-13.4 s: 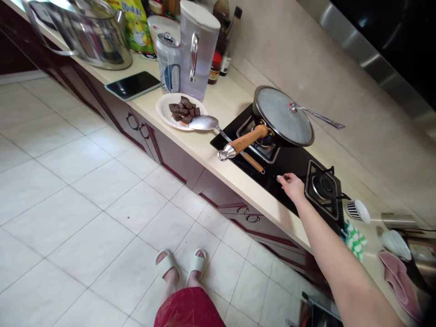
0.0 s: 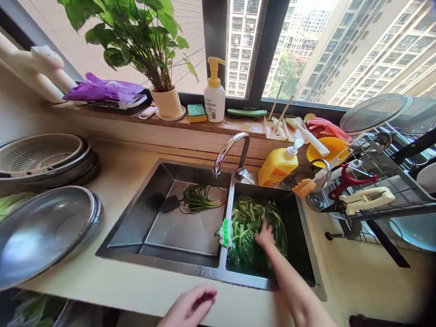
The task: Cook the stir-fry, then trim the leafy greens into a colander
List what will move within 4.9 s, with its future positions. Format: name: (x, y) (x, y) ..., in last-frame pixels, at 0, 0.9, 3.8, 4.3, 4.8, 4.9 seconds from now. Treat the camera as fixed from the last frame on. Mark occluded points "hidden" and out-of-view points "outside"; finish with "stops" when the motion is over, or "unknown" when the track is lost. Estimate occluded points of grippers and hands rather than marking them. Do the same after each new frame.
beige plastic colander: (37, 154) (37, 154) hidden (133, 166) stops

